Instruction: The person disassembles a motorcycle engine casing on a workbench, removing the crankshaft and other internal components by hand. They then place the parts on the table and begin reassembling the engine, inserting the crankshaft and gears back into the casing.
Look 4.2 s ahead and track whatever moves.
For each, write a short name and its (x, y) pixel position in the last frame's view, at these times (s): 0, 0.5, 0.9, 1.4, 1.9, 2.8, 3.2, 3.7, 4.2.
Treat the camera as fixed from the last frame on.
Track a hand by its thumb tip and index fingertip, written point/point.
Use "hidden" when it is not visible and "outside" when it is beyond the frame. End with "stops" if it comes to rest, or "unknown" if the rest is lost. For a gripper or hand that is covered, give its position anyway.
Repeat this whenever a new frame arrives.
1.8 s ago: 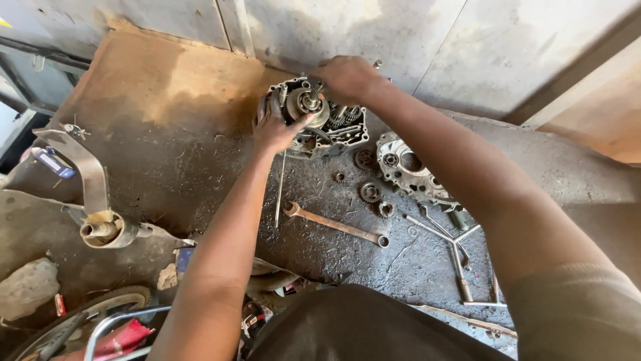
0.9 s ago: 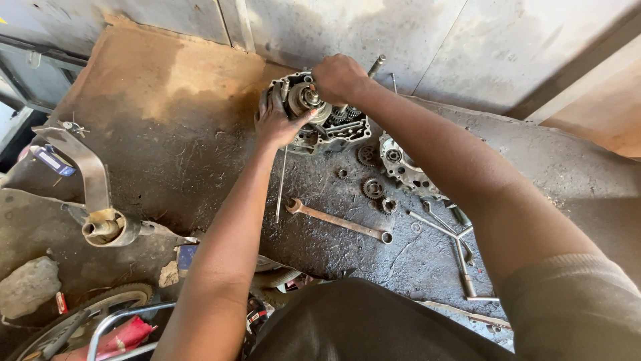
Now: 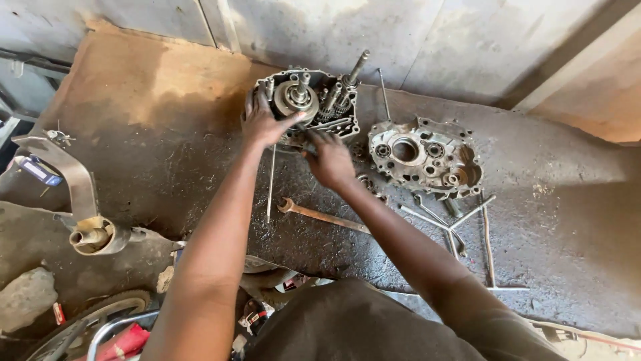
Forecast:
short transmission shaft with large gears: (344, 100) (344, 100) hidden hidden hidden (352, 110) (387, 135) (342, 149) (327, 128)
left hand: (305, 117)/(261, 88) (301, 133)/(259, 90) (296, 134)/(262, 94) (294, 134)/(262, 93) (294, 134)/(262, 91) (296, 135)/(263, 91) (288, 125)/(254, 83) (302, 135)/(309, 145) (311, 106)/(320, 91)
right hand: (302, 155)/(302, 133) (337, 127)/(338, 127) (337, 108)/(342, 90) (337, 95)/(342, 93) (344, 100)/(348, 94) (361, 105)/(364, 100) (410, 126)/(409, 124) (375, 152)/(377, 144) (338, 149)/(330, 145)

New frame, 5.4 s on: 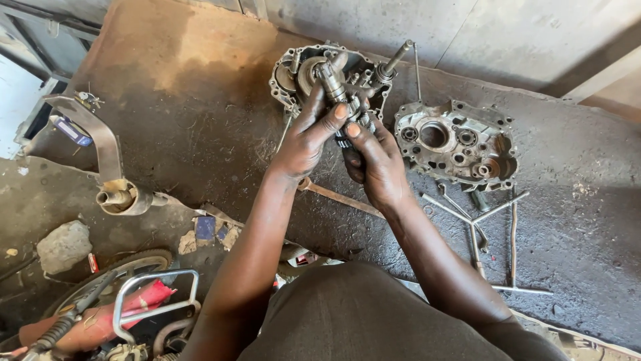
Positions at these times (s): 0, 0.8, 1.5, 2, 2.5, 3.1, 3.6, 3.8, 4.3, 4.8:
short transmission shaft with large gears: (344, 110) (348, 120) (339, 126) (306, 152) (294, 164) (283, 179) (293, 176) (301, 168) (317, 154) (316, 115)
metal shift fork: hidden hidden hidden hidden hidden hidden (366, 34) (356, 82) (325, 129) hidden
left hand: (346, 102)/(340, 49) (340, 106)/(347, 90) (320, 91)/(343, 87) (283, 120)/(301, 127) (274, 139)/(291, 140) (263, 156)/(277, 154) (276, 154)/(293, 154) (286, 142)/(306, 133) (301, 128)/(315, 121) (324, 90)/(306, 79)
right hand: (351, 127)/(347, 123) (364, 141)/(350, 129) (322, 134)/(347, 107) (365, 147)/(361, 133) (356, 43)/(349, 50) (350, 83)/(346, 87) (343, 22)/(345, 25) (341, 71)/(334, 66) (354, 78)/(353, 77) (357, 96)/(356, 93)

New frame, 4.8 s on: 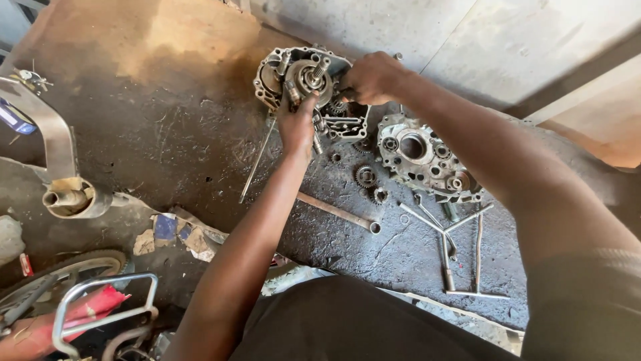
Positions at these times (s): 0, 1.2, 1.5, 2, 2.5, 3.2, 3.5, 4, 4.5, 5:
short transmission shaft with large gears: (306, 118) (306, 120) (305, 121) (301, 128) (332, 159) (330, 161) (350, 165) (351, 173) stops
long transmission shaft with small gears: (339, 103) (339, 103) (339, 103) (339, 103) (339, 103) (339, 103) (339, 103) (339, 103) (347, 89) (350, 92)
metal shift fork: hidden hidden hidden (312, 119) (333, 132) (337, 146) (339, 151) (341, 158) stops
left hand: (317, 94)/(296, 80) (314, 97)/(294, 87) (313, 100)/(296, 87) (285, 102)/(285, 104) (314, 122)/(327, 114) (310, 132)/(320, 141) (311, 113)/(283, 99) (337, 72)/(322, 56) (328, 76)/(322, 60) (326, 76)/(322, 55)
right hand: (347, 102)/(345, 99) (341, 91)/(365, 98) (336, 80)/(339, 85) (341, 87)/(347, 90) (340, 137)/(336, 136) (322, 182)/(327, 154) (336, 179)/(347, 160) (347, 97)/(359, 91) (326, 79)/(337, 83) (330, 80)/(333, 89)

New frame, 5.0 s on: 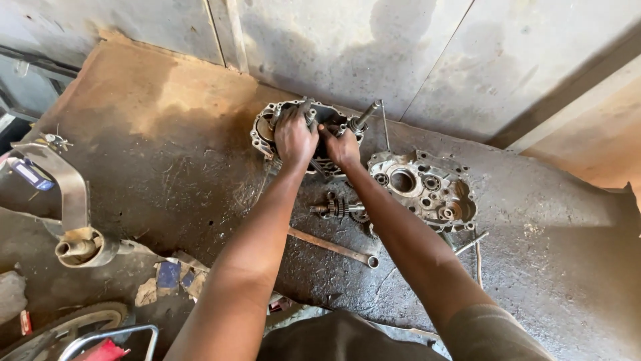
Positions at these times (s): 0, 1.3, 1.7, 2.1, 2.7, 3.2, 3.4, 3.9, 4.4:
long transmission shaft with small gears: (335, 134) (338, 138) (339, 136) (354, 115) (386, 148) (341, 173) (323, 167) (323, 152) (323, 156)
metal shift fork: hidden hidden hidden hidden hidden hidden (323, 150) (339, 148) (339, 146)
left hand: (312, 122)/(308, 105) (310, 122)/(305, 106) (310, 120)/(306, 105) (310, 123)/(305, 107) (315, 126)/(300, 96) (295, 141)/(327, 142) (289, 141)/(302, 135) (320, 142)/(309, 124) (317, 142)/(310, 121)
right hand: (316, 125)/(320, 132) (323, 125)/(328, 126) (325, 125)/(327, 124) (351, 83)/(350, 90) (400, 122)/(384, 120) (333, 175)/(338, 146) (343, 184)/(333, 174) (339, 173)/(332, 191) (320, 186)/(338, 157)

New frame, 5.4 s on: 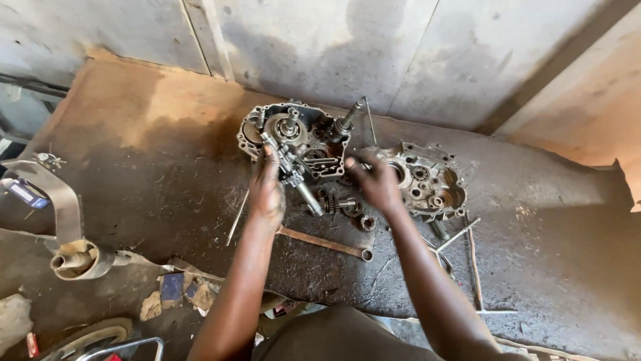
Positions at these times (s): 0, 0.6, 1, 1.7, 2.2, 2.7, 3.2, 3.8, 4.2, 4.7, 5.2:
long transmission shaft with small gears: (291, 172) (288, 187) (311, 211) (296, 215) (282, 222) (285, 222) (286, 219) (312, 185) (307, 170) (303, 174) (308, 184)
short smooth steel rod: (365, 165) (364, 154) (328, 158) (291, 188) (273, 195) (276, 195) (276, 194) (316, 156) (322, 144) (321, 150) (317, 145)
left hand: (271, 142)/(266, 139) (256, 150)/(272, 154) (298, 173)/(308, 176) (270, 183)/(282, 190) (260, 187)/(268, 194) (263, 188)/(271, 194) (265, 186)/(272, 191) (305, 145)/(310, 160) (308, 127)/(313, 137) (307, 139)/(304, 135) (337, 154)/(315, 138)
right hand: (343, 161)/(347, 154) (366, 172)/(370, 167) (317, 174)/(322, 175) (314, 150)/(313, 146) (320, 154)/(323, 151) (321, 155)/(315, 142) (317, 147)/(316, 138) (340, 166)/(333, 172) (342, 165)/(336, 159) (344, 164)/(336, 154) (343, 160)/(340, 173)

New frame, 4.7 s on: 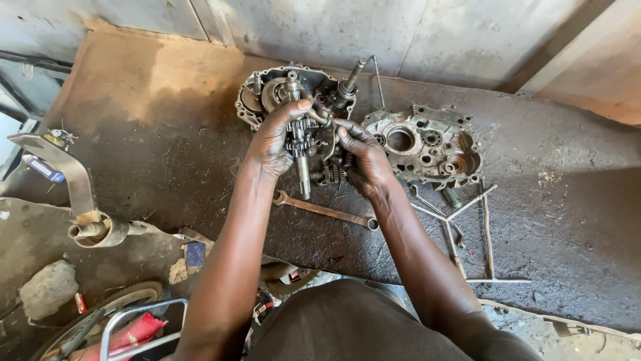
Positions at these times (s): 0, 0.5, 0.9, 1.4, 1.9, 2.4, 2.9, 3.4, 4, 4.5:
long transmission shaft with small gears: (299, 142) (302, 152) (310, 163) (304, 156) (301, 158) (297, 163) (298, 152) (301, 131) (335, 149) hidden
metal shift fork: (330, 138) (322, 133) (321, 139) (313, 135) (310, 137) (303, 140) hidden hidden hidden hidden
short smooth steel rod: (316, 115) (308, 109) (305, 119) (295, 112) (292, 113) (301, 115) (310, 117) (324, 94) (373, 66) (386, 101)
left hand: (301, 105)/(300, 100) (328, 119)/(310, 103) (324, 127)/(311, 118) (313, 114)/(299, 108) (309, 118)/(300, 116) (300, 121)/(291, 120) (321, 132)/(284, 117) (322, 124)/(288, 91) (354, 140)/(327, 118) (370, 141)/(362, 121)
right hand: (341, 130)/(334, 120) (340, 125)/(338, 140) (342, 128)/(330, 131) (325, 145)/(332, 153) (321, 146)/(330, 151) (328, 144)/(329, 161) (314, 146)/(312, 137) (316, 106)/(313, 101) (385, 44)/(385, 44) (388, 90)/(382, 96)

